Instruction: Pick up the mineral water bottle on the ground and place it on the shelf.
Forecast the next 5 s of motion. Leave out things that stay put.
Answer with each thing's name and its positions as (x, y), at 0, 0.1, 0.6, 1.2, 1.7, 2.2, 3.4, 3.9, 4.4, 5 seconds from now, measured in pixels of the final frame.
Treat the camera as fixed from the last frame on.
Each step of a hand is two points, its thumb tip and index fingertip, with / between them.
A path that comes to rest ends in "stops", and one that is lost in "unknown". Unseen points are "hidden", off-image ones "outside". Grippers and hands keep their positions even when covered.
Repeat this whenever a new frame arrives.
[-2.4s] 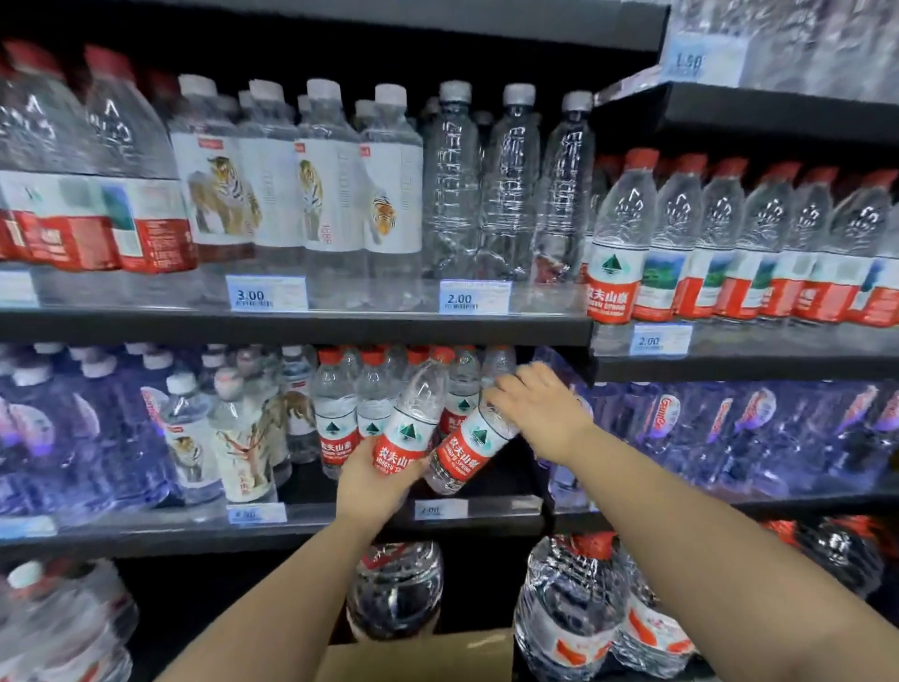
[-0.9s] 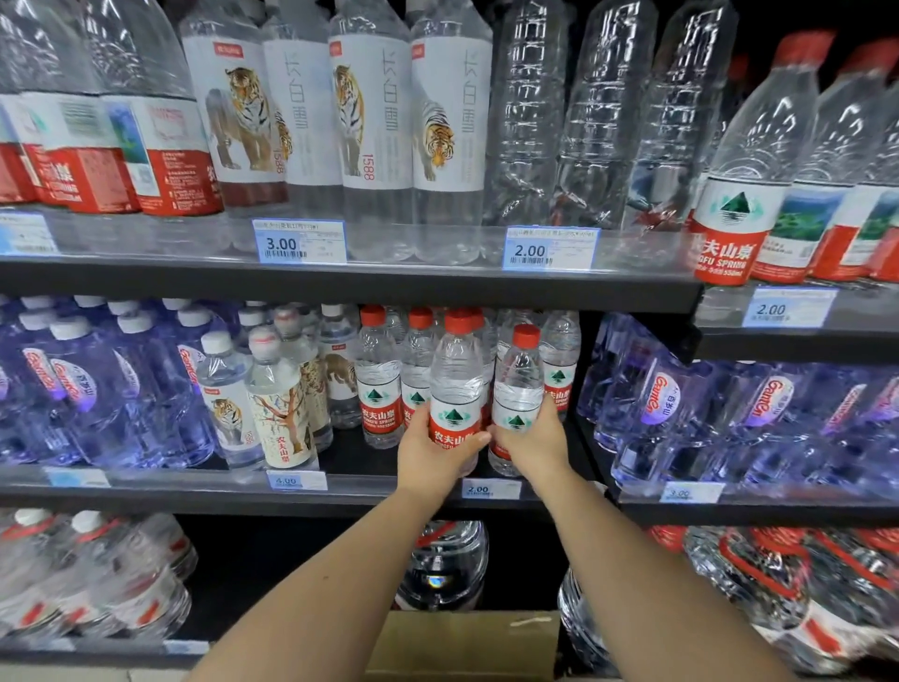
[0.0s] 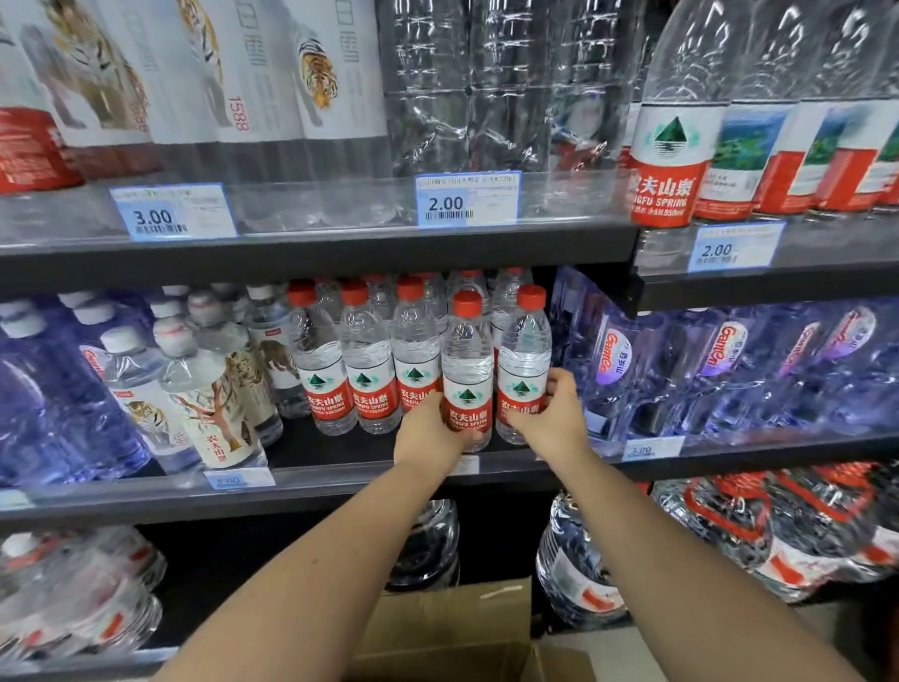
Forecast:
red-capped water bottle: (468, 373) (466, 368) (474, 352) stops
red-capped water bottle: hidden hidden hidden hidden hidden outside outside outside (780, 675) (417, 505)
left hand: (479, 434)/(457, 402) (478, 427)/(459, 405) (479, 402)/(459, 414) (475, 416)/(479, 399) outside/(748, 633) outside outside outside outside/(700, 664) (328, 579)/(309, 523)
right hand: (503, 412)/(538, 376) (503, 411)/(537, 376) (502, 392)/(528, 361) (525, 432)/(524, 405) outside outside outside outside outside/(719, 655) (380, 543)/(418, 469)

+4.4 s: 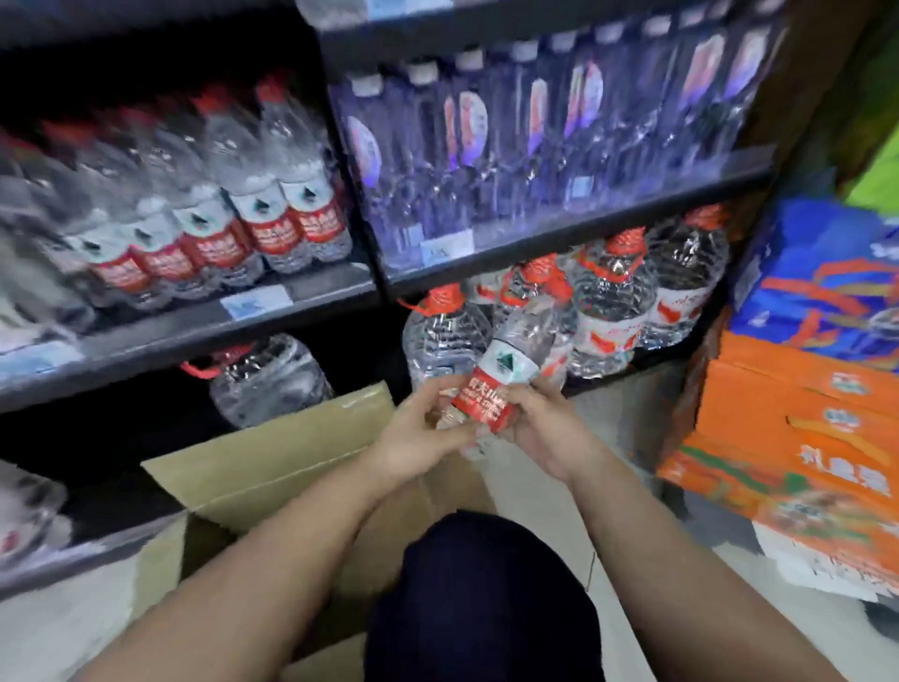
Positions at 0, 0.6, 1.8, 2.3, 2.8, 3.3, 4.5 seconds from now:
red-capped water bottle: (503, 368) (154, 280) (74, 255) stops
red-capped water bottle: hidden hidden hidden (92, 681) (92, 681) (92, 681) outside
left hand: (483, 439)/(468, 389) (95, 387)/(74, 354) (26, 375)/(39, 355) outside outside outside outside
right hand: (495, 396)/(486, 381) (122, 339)/(165, 279) (57, 298)/(91, 254) outside outside outside outside

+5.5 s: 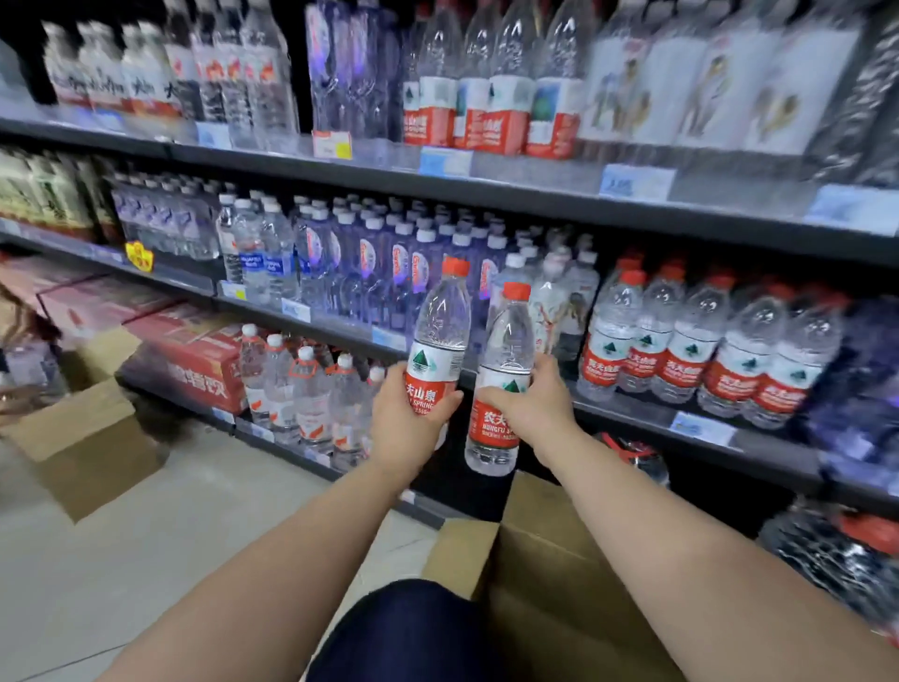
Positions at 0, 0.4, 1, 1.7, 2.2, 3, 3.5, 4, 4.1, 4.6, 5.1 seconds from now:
red-capped water bottle: (437, 352) (634, 329) (669, 337) (659, 348) (647, 341) stops
red-capped water bottle: (501, 381) (732, 346) (734, 341) (710, 355) (693, 351) stops
red-capped water bottle: outside outside outside outside outside outside outside outside outside outside (241, 670)
left hand: (459, 396)/(430, 375) (673, 371)/(636, 342) (699, 367)/(671, 331) (676, 381)/(659, 360) (653, 375)/(633, 357) (343, 429)/(343, 405) (99, 637)/(101, 601) outside outside outside outside
right hand: (476, 391)/(516, 364) (691, 365)/(746, 331) (704, 359)/(748, 326) (686, 391)/(710, 363) (668, 387)/(696, 369) (412, 449)/(412, 416) (198, 597)/(205, 564) outside/(259, 663) outside/(279, 671) outside outside

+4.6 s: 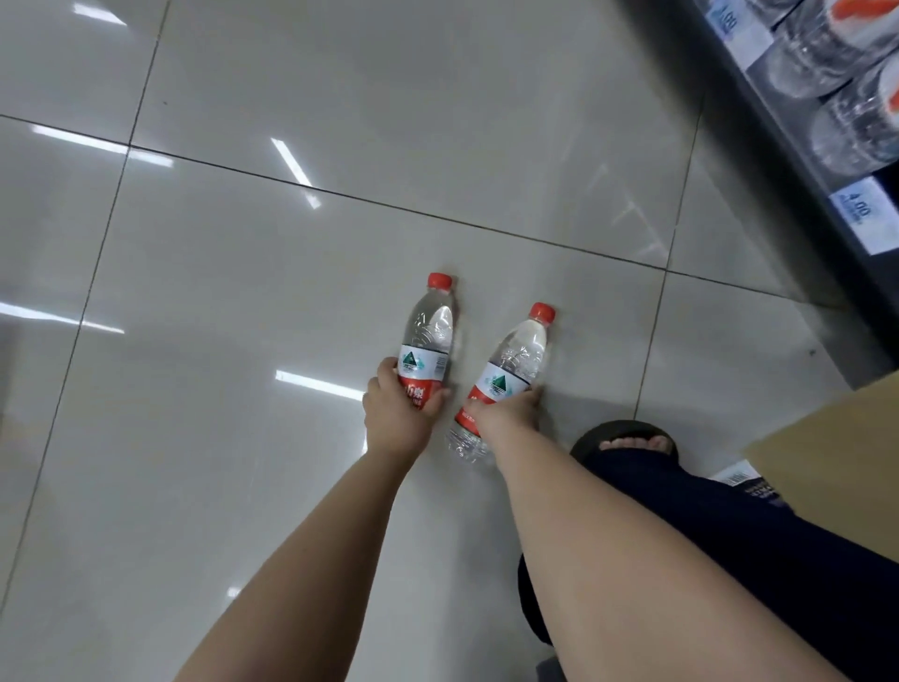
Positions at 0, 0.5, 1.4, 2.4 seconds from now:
red-capped water bottle: (426, 352) (426, 325) hidden hidden
red-capped water bottle: (501, 384) (506, 351) hidden hidden
left hand: (450, 391)/(400, 368) (455, 380)/(423, 357) unknown
right hand: (466, 399)/(518, 395) (469, 383)/(490, 371) unknown

